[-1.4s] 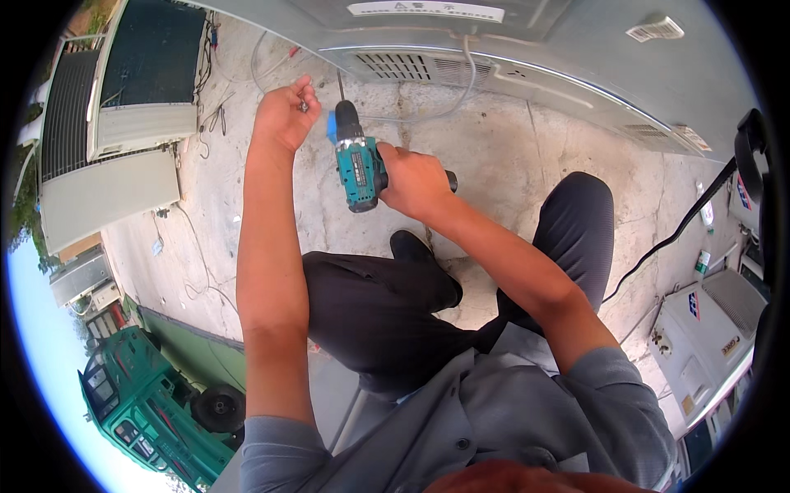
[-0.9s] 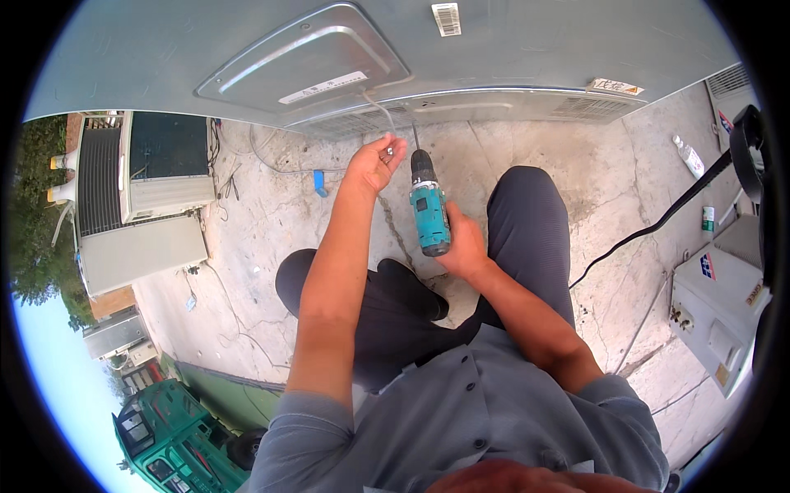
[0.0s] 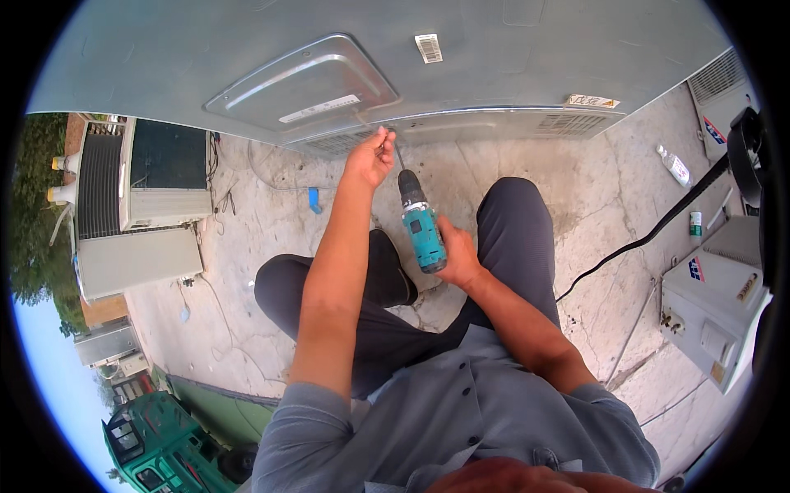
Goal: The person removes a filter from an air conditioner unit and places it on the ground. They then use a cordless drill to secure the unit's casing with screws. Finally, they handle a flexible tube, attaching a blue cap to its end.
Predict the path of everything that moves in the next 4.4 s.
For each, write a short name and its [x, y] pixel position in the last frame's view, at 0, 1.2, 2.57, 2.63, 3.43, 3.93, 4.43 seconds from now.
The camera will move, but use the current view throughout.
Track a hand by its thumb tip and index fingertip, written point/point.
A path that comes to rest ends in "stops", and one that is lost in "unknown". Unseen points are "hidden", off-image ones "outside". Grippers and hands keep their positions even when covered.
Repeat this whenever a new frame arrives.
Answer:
teal cordless drill: [422, 232] [418, 230] [398, 217] [397, 215] [399, 211] [497, 205] [528, 213]
left hand: [382, 126]/[384, 133] [385, 131]/[391, 137] [385, 127]/[393, 127] [384, 127]/[393, 128] [386, 130]/[393, 131] [467, 120]/[469, 123] [504, 111]/[505, 117]
right hand: [425, 249]/[435, 231] [420, 249]/[430, 224] [425, 223]/[425, 213] [424, 224]/[424, 214] [426, 223]/[426, 211] [474, 224]/[485, 214] [504, 224]/[506, 203]

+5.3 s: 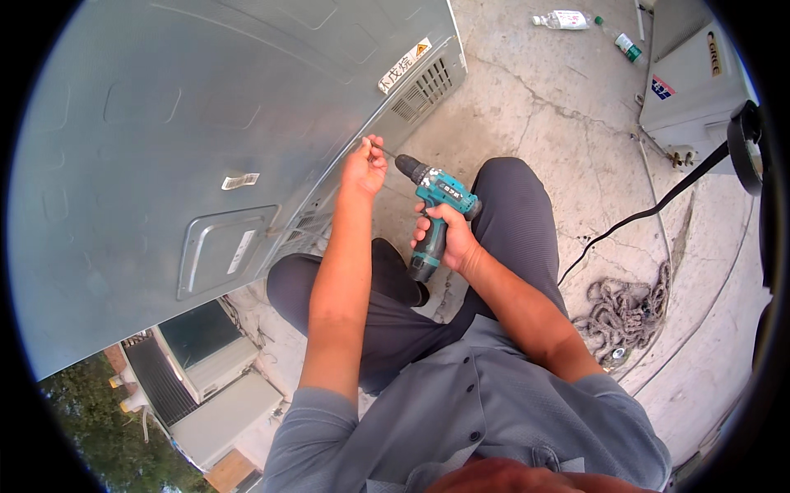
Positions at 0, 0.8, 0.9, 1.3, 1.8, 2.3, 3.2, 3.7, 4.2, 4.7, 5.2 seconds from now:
teal cordless drill: [441, 195] [430, 195] [430, 195] [430, 194] [430, 194] [418, 199] [418, 199] [419, 202] [515, 147] [527, 134] [514, 136]
left hand: [364, 137]/[371, 137] [360, 136]/[366, 135] [360, 136]/[367, 135] [361, 138]/[366, 135] [362, 137]/[368, 135] [358, 137]/[366, 136] [358, 144]/[367, 146] [364, 143]/[373, 144] [440, 112]/[441, 102] [446, 88]/[453, 87] [447, 92]/[448, 91]
right hand: [431, 211]/[419, 208] [417, 212]/[407, 209] [417, 212]/[407, 210] [416, 211]/[408, 211] [415, 211]/[406, 208] [398, 215]/[394, 211] [400, 216]/[398, 211] [404, 220]/[405, 216] [496, 157]/[485, 149] [514, 138]/[503, 131] [498, 139]/[487, 134]

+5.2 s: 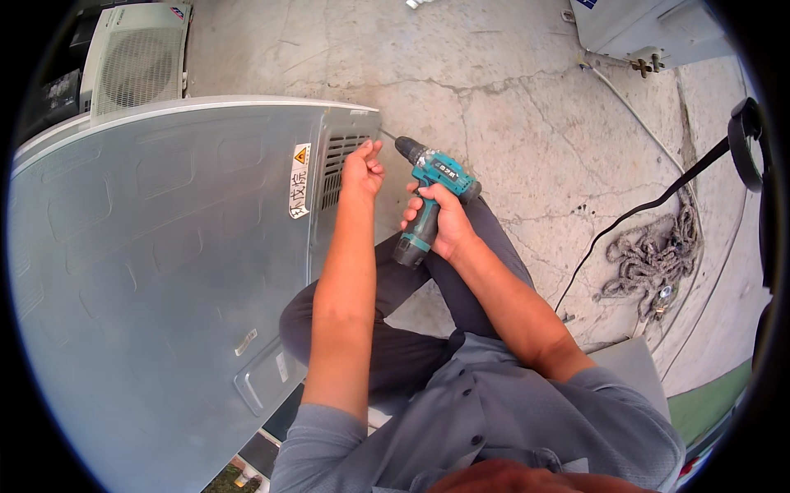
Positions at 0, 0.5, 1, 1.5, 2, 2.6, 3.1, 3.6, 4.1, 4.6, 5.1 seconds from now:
teal cordless drill: [441, 174] [438, 173] [435, 171] [432, 163] [429, 159] [425, 154] [433, 177] [396, 227] [345, 336] [362, 354] [381, 387]
left hand: [368, 143]/[370, 139] [361, 132]/[368, 131] [351, 131]/[359, 131] [350, 127]/[358, 123] [351, 128]/[358, 123] [351, 130]/[361, 123] [352, 173]/[361, 170] [406, 238]/[408, 228] [383, 314]/[383, 310] [381, 349]/[380, 345] [354, 372]/[356, 369]
right hand: [424, 190]/[413, 188] [423, 190]/[411, 190] [421, 191]/[409, 191] [424, 174]/[410, 177] [420, 169]/[407, 174] [416, 166]/[410, 171] [424, 188]/[411, 190] [402, 243]/[391, 251] [363, 343]/[363, 355] [374, 368]/[376, 369] [397, 385]/[381, 374]

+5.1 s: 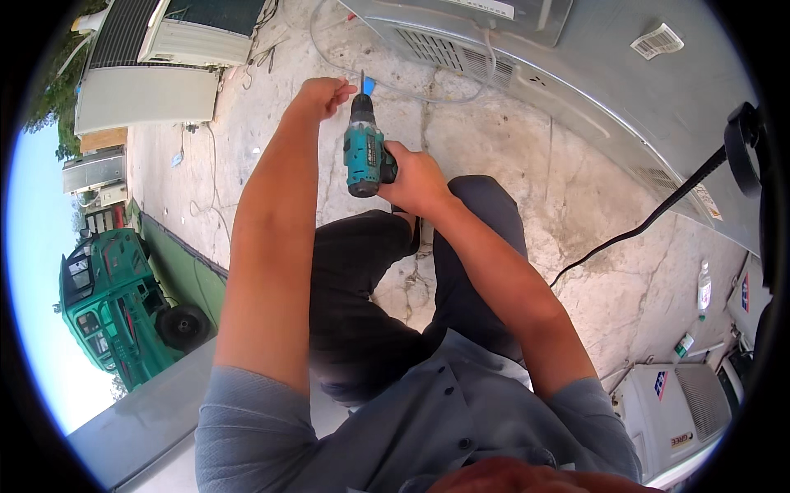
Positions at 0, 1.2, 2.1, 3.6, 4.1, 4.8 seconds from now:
teal cordless drill: [364, 154] [374, 139] [378, 114] [375, 114] [386, 147] [430, 206]
left hand: [342, 80]/[347, 84] [384, 56]/[391, 61] [392, 50]/[397, 44] [394, 51]/[399, 49] [373, 71]/[373, 69] [489, 153]/[473, 140]
right hand: [378, 185]/[388, 152] [396, 162]/[402, 140] [389, 141]/[397, 122] [382, 141]/[395, 123] [391, 176]/[401, 168] [416, 223]/[434, 222]

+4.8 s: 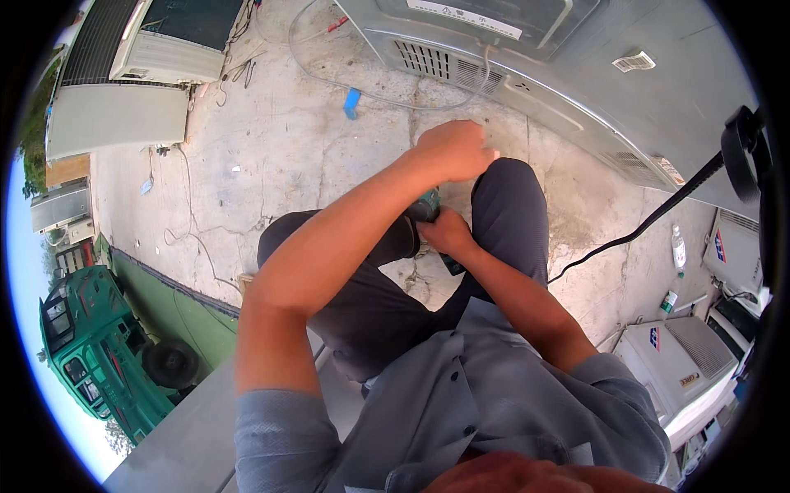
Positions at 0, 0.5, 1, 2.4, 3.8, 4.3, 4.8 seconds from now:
teal cordless drill: [426, 206] [413, 207] [430, 175] [434, 205] stops
grey power cord: [395, 102] [412, 123] [338, 100] [357, 37] [344, 69] [348, 64] [372, 32]
piece of blue tape: [352, 101] [372, 101] [305, 132] [409, 99] [455, 98] [450, 97] [469, 100]
left hand: [487, 151]/[468, 140] [475, 132]/[469, 128] [307, 121]/[307, 124] [409, 103]/[405, 107] [447, 106]/[449, 104] [451, 113]/[451, 111] [461, 100]/[464, 104]
right hand: [416, 223]/[431, 221] [419, 229]/[431, 216] [408, 202]/[419, 175] [423, 104]/[420, 117] [465, 105]/[463, 105] [454, 113]/[466, 116] [494, 92]/[491, 115]

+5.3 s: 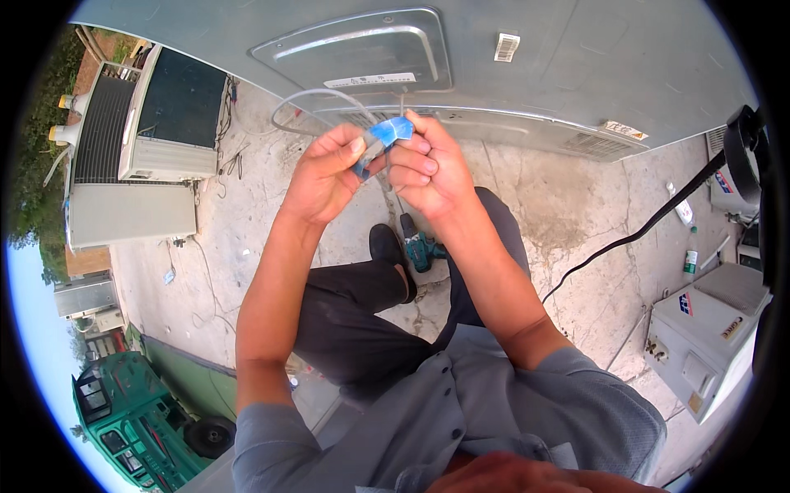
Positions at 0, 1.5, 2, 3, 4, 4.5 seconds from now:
grey power cord: [306, 92] [200, 143] [260, 187] [214, 207] [215, 245] [255, 200]
piece of blue tape: [390, 131] [389, 203] [390, 212] [391, 231] [269, 221] [269, 221]
left hand: [358, 140]/[362, 144] [178, 176]/[173, 173] [150, 195]/[150, 181] [151, 218]/[148, 195] [145, 239]/[146, 215] [187, 177]/[188, 163]
right hand: [416, 111]/[428, 139] [426, 199]/[428, 208] [355, 238]/[356, 236] [418, 192]/[420, 197] [427, 259]/[428, 234] [443, 258]/[439, 238]

